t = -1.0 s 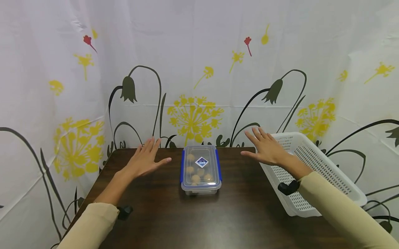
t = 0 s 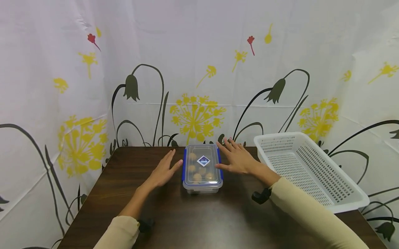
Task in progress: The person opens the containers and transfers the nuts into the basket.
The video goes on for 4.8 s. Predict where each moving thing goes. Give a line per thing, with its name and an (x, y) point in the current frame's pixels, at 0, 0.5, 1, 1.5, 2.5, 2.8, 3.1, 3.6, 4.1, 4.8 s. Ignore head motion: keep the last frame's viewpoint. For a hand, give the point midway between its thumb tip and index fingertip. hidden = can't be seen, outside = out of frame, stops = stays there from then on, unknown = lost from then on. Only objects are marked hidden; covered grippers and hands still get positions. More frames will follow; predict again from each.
left hand: (171, 154) (173, 156) (176, 158) (177, 159) (178, 158) (175, 160) (174, 160) (173, 159) (183, 154) (198, 162)
right hand: (208, 153) (199, 160) (195, 162) stops

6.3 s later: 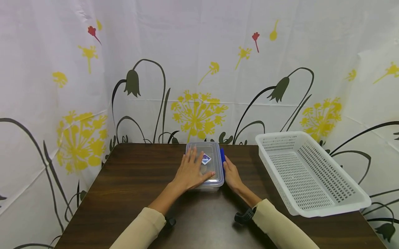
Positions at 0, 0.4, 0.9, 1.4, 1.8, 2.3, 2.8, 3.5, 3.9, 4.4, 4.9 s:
clear plastic lid with blue trim: (204, 163) (204, 163) (204, 163) (204, 163) (204, 162) (204, 162) (204, 161) (205, 149) (206, 140) (207, 134) (205, 137)
left hand: (200, 161) (200, 161) (199, 160) (188, 153) (182, 152) (183, 154) (182, 151) (183, 137) (181, 122) (180, 124) (179, 128)
right hand: (215, 157) (216, 159) (215, 159) (214, 150) (210, 151) (206, 152) (208, 150) (211, 139) (211, 129) (219, 121) (213, 127)

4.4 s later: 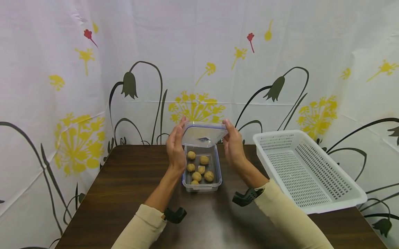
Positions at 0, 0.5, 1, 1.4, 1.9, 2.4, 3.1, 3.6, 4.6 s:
clear plastic lid with blue trim: (204, 134) (202, 137) (194, 139) (186, 145) (167, 153) (153, 166) (150, 178) stops
left hand: (177, 125) (177, 128) (169, 124) (164, 134) (147, 143) (132, 152) (131, 164) (130, 165) (143, 157)
right hand: (216, 121) (210, 127) (201, 137) (189, 145) (170, 158) (156, 173) (152, 183) (153, 186) (161, 171)

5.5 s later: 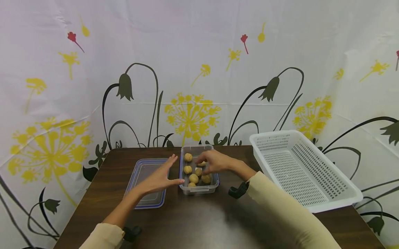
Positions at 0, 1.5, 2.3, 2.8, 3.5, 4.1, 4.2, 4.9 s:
round tan walnut: (206, 179) (205, 178) (204, 171) (208, 162) (224, 149) (248, 135) (252, 133) (268, 150)
right hand: (191, 168) (198, 179) (195, 170) (200, 162) (216, 149) (239, 137) (243, 135) (260, 152)

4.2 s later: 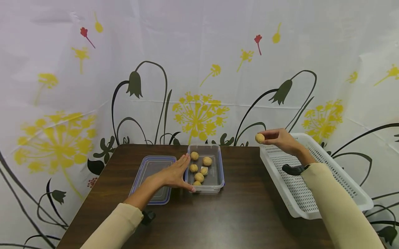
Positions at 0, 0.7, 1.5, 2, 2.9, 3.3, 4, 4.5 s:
round tan walnut: (260, 138) (276, 155) (275, 161) stops
right hand: (251, 139) (267, 155) (265, 162) (266, 158) (257, 145) (242, 146) (219, 156) (206, 166)

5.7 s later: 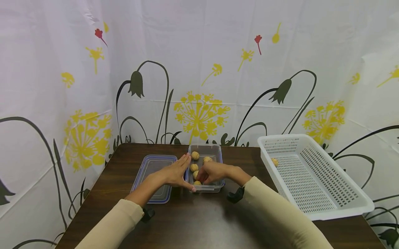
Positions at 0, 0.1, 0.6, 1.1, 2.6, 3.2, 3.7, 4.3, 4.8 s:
round tan walnut: (197, 183) (197, 183) (196, 183) (196, 182) (211, 164) (223, 158) (238, 151) (259, 144) (276, 147)
right hand: (193, 181) (192, 182) (189, 183) (189, 181) (204, 164) (217, 158) (231, 152) (251, 145) (268, 148)

